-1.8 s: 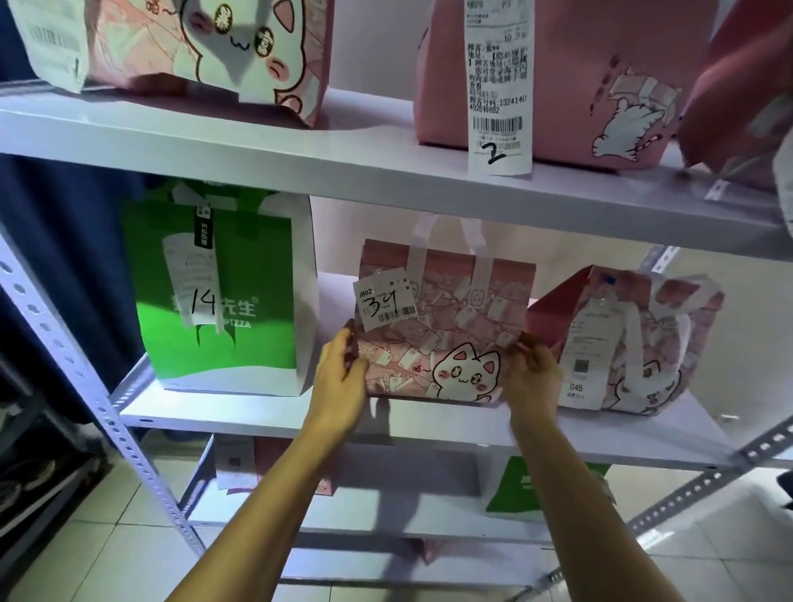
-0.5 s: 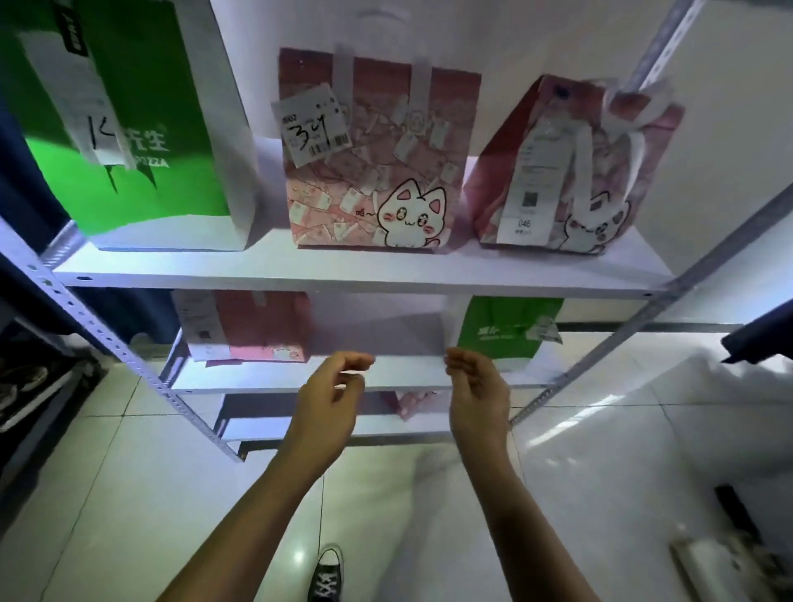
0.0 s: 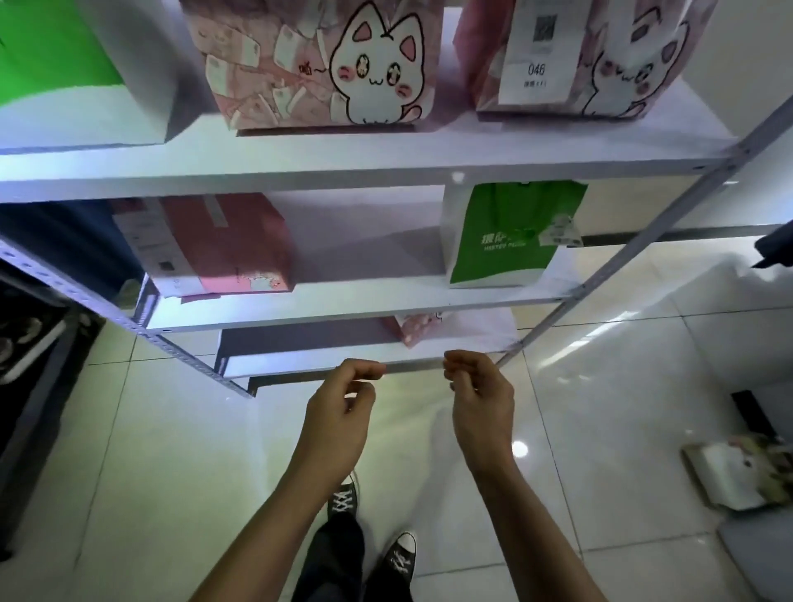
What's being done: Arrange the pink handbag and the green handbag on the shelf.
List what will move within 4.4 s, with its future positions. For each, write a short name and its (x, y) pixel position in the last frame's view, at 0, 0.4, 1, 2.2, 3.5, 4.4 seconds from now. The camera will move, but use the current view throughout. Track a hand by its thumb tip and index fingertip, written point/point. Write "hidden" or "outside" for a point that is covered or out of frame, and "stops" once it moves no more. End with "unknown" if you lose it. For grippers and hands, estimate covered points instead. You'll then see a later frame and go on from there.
green Mister Pizza bag: (511, 233) (511, 233) (511, 233) (511, 233) (401, 212) (346, 217)
left hand: (366, 387)/(385, 374) (315, 380)/(331, 366) (202, 335)/(204, 311) (380, 349)/(392, 340) (365, 270)/(356, 243) (320, 294)/(303, 263)
right hand: (460, 376)/(446, 357) (389, 354)/(375, 345) (277, 309)/(277, 278) (429, 348)/(423, 331) (433, 276)/(435, 256) (405, 281)/(406, 262)

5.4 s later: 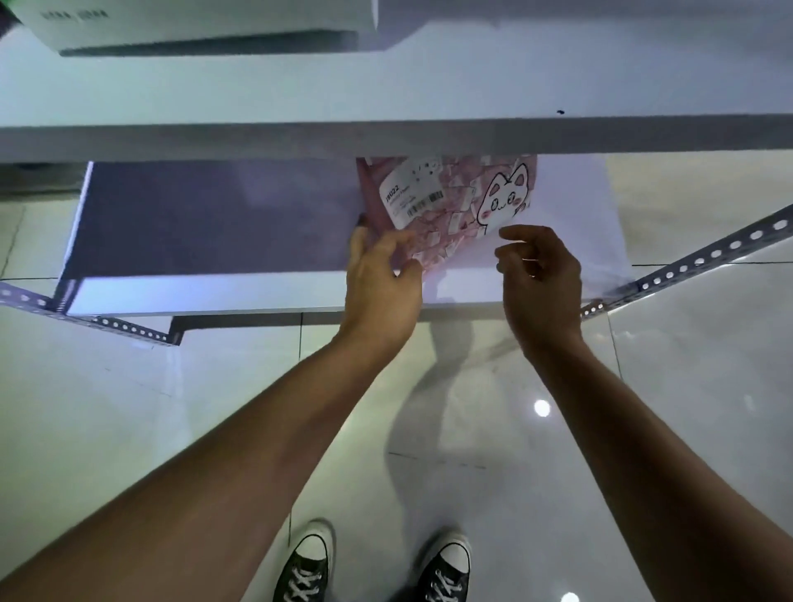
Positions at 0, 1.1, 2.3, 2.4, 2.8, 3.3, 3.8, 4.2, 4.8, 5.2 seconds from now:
pink cat-print bag with small barcode label: (449, 205) (429, 248) (452, 439) (465, 500) hidden hidden hidden hidden outside outside
left hand: (405, 254)/(417, 229) (370, 293)/(365, 273) (255, 505)/(261, 414) (200, 588)/(219, 459) unknown
right hand: (514, 258)/(501, 235) (516, 274)/(535, 248) (654, 422)/(635, 409) (745, 486)/(719, 464) unknown

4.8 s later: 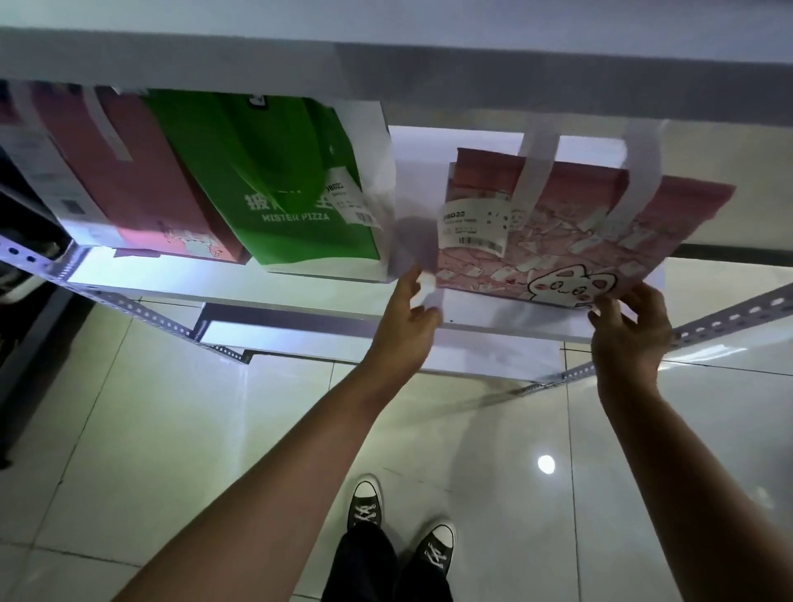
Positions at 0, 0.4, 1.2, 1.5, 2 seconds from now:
green Mister Pizza bag: (287, 186) (287, 186) (310, 172) stops
pink cat-print bag with small barcode label: (558, 230) (546, 223) (553, 201) (561, 207) (561, 192)
left hand: (421, 314)/(416, 272) (280, 269)/(228, 250) (318, 236)/(271, 222) (312, 247)/(258, 230) (323, 287)/(291, 262)
right hand: (607, 288)/(617, 281) (603, 287)/(594, 282) (622, 267)/(606, 266) (621, 279)/(605, 275) (620, 263)/(605, 263)

